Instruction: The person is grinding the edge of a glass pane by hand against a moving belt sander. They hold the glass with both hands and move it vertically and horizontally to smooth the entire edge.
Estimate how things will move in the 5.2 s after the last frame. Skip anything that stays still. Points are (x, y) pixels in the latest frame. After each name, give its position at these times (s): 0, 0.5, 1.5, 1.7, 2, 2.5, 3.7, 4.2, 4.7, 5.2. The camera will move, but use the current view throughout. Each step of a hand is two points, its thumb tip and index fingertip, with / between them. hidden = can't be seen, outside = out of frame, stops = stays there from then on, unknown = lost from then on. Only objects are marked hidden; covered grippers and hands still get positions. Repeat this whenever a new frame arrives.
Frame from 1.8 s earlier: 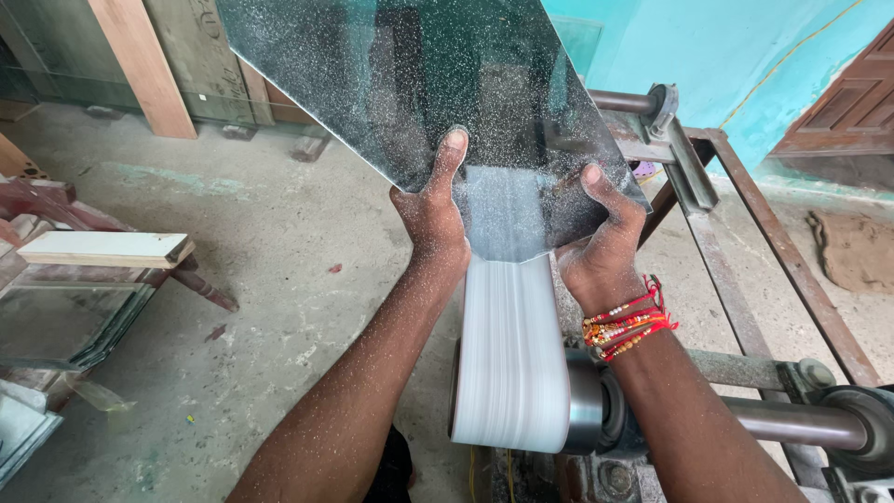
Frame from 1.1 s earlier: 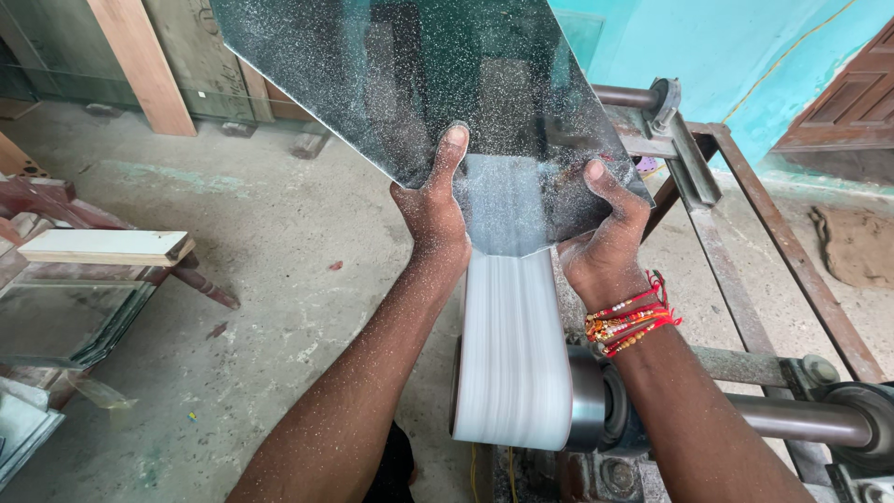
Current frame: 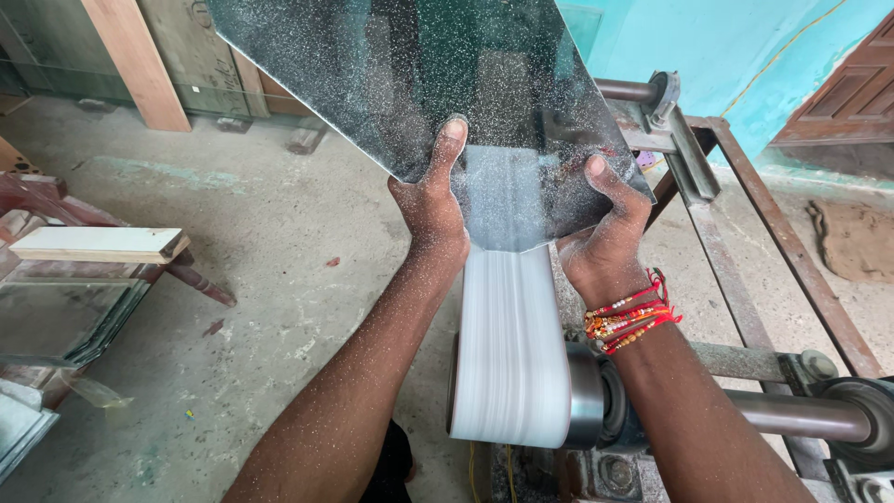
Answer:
dark tinted glass pane: (437, 75) (441, 72) (454, 80) (454, 79) (457, 81) (458, 79) (506, 72) (535, 71) (520, 72) (482, 81)
left hand: (461, 131)/(435, 115) (458, 129)/(430, 129) (457, 121)/(439, 118) (459, 118)/(445, 114) (463, 116)/(453, 122) (461, 118)/(449, 110) (502, 104)/(476, 97) (527, 104)/(498, 101) (517, 104)/(496, 92) (481, 115)/(459, 110)
right hand: (591, 162)/(585, 130) (583, 156)/(578, 124) (578, 148)/(569, 126) (578, 149)/(570, 126) (580, 147)/(569, 122) (581, 152)/(570, 127) (610, 159)/(593, 141) (619, 164)/(603, 147) (615, 160)/(602, 148) (600, 148)/(591, 132)

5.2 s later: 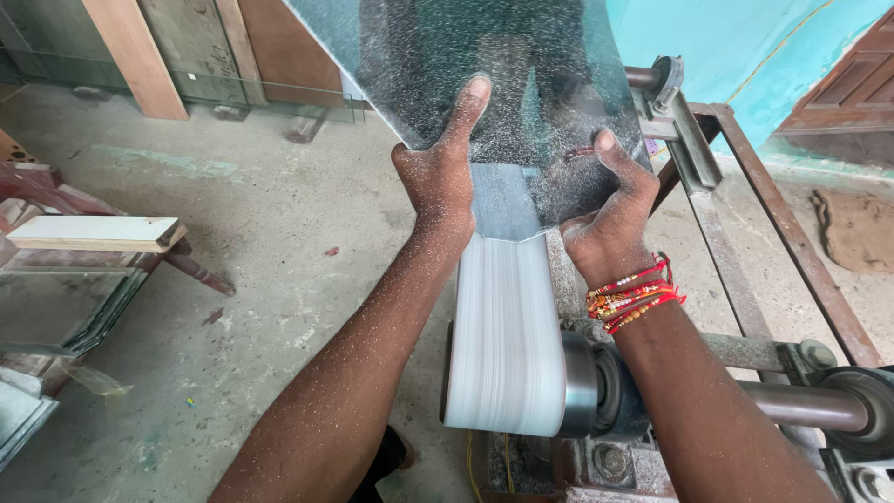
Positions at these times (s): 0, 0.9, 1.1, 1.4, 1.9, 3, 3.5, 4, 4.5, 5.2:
dark tinted glass pane: (482, 64) (397, 88) (394, 89) (389, 93) (390, 92) (512, 73) (541, 77) (534, 75) (426, 73) (456, 76)
left hand: (481, 99)/(459, 94) (412, 121)/(420, 115) (402, 127)/(418, 124) (397, 127)/(409, 120) (394, 125)/(415, 120) (504, 91)/(485, 96) (531, 79)/(502, 77) (524, 82)/(496, 106) (431, 106)/(422, 100) (462, 103)/(437, 101)
right hand: (602, 133)/(593, 117) (553, 124)/(552, 102) (545, 123)/(544, 101) (541, 119)/(544, 102) (535, 112)/(540, 92) (608, 146)/(597, 116) (621, 148)/(604, 128) (616, 142)/(605, 130) (561, 126)/(556, 99) (588, 139)/(583, 116)

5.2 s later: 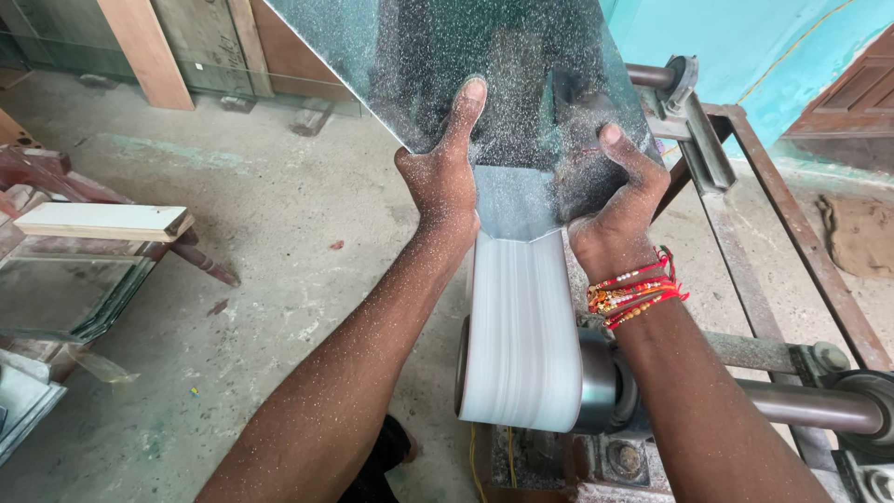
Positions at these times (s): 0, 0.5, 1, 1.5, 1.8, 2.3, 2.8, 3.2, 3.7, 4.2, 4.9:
dark tinted glass pane: (472, 67) (482, 72) (479, 71) (477, 69) (475, 66) (484, 70) (487, 70) (482, 64) (475, 59) (480, 72) (583, 42)
left hand: (478, 95)/(451, 92) (481, 91)/(454, 98) (484, 102)/(467, 101) (484, 106)/(460, 92) (480, 106)/(451, 93) (485, 100)/(462, 100) (485, 89)/(463, 136) (483, 87)/(469, 124) (486, 88)/(477, 126) (410, 170)/(362, 172) (454, 93)/(398, 46)
right hand: (605, 133)/(599, 110) (601, 122)/(590, 106) (603, 129)/(601, 101) (618, 140)/(607, 112) (618, 144)/(606, 96) (607, 126)/(602, 103) (599, 115)/(589, 100) (597, 115)/(586, 104) (606, 113)/(598, 94) (641, 64)/(669, 45) outside

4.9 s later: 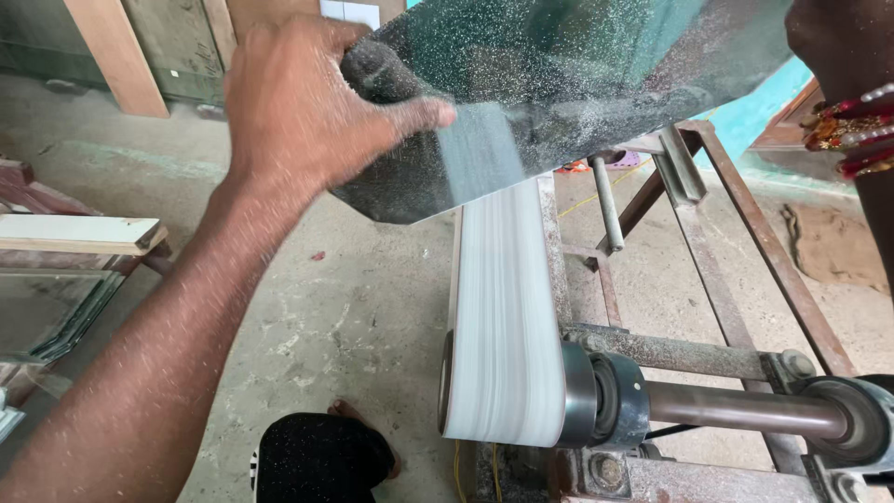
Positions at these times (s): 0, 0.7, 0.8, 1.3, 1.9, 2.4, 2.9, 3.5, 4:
dark tinted glass pane: (559, 70) (541, 95) (548, 90) (583, 95) (583, 112) (577, 113) (579, 113) (586, 96) (592, 63)
left hand: (434, 117)/(378, 71) (480, 124)/(470, 130) (482, 133)/(473, 131) (524, 160)/(519, 154) (524, 170)/(522, 164) (523, 170)/(517, 178) (524, 170)/(517, 186) (521, 165)/(516, 175) (524, 159)/(516, 175)
right hand: (631, 14)/outside (553, 133)/(580, 88) (538, 145)/(571, 93) (571, 161)/(604, 120) (568, 165)/(597, 125) (568, 166)/(602, 126) (569, 167)/(598, 132) (566, 163)/(598, 126) (568, 156)/(588, 130)

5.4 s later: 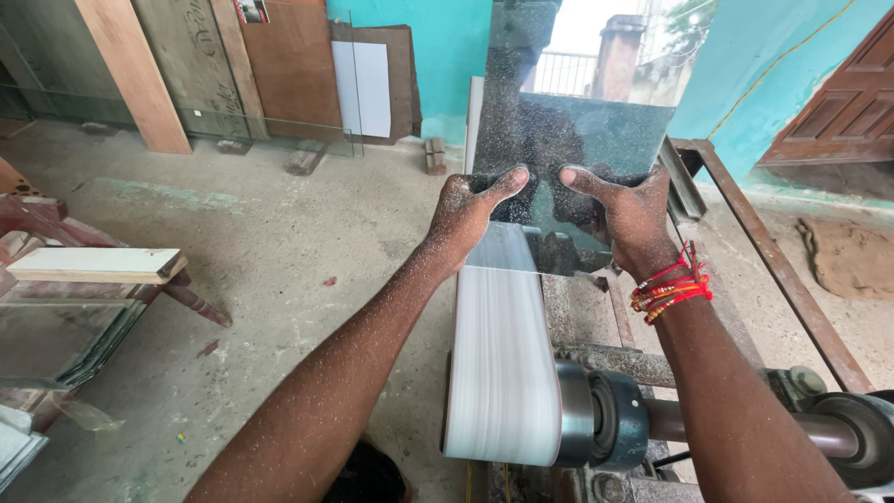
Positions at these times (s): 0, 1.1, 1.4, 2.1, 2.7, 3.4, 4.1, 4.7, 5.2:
dark tinted glass pane: (583, 101) (573, 110) (576, 111) (569, 115) (569, 116) (536, 115) (523, 116) (514, 119) (510, 121)
left hand: (524, 180)/(515, 205) (517, 180)/(513, 201) (518, 182)/(514, 200) (513, 184)/(513, 197) (513, 185)/(510, 202) (487, 185)/(487, 195) (475, 183)/(476, 198) (467, 182)/(469, 194) (467, 186)/(465, 196)
right hand: (567, 179)/(587, 159) (559, 179)/(582, 145) (560, 179)/(580, 150) (555, 180)/(580, 148) (555, 182)/(584, 144) (532, 180)/(549, 162) (525, 184)/(536, 164) (517, 184)/(527, 168) (514, 184)/(525, 169)

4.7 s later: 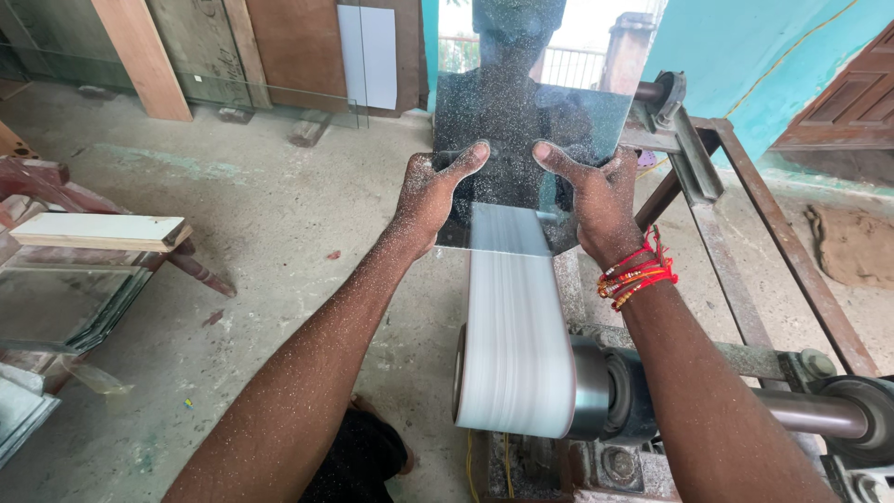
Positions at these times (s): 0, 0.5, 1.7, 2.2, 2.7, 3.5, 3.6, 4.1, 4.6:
left hand: (485, 151)/(485, 165) (485, 155)/(480, 167) (480, 154)/(478, 172) (479, 153)/(478, 166) (477, 155)/(475, 168) (474, 151)/(463, 164) (474, 155)/(471, 172) stops

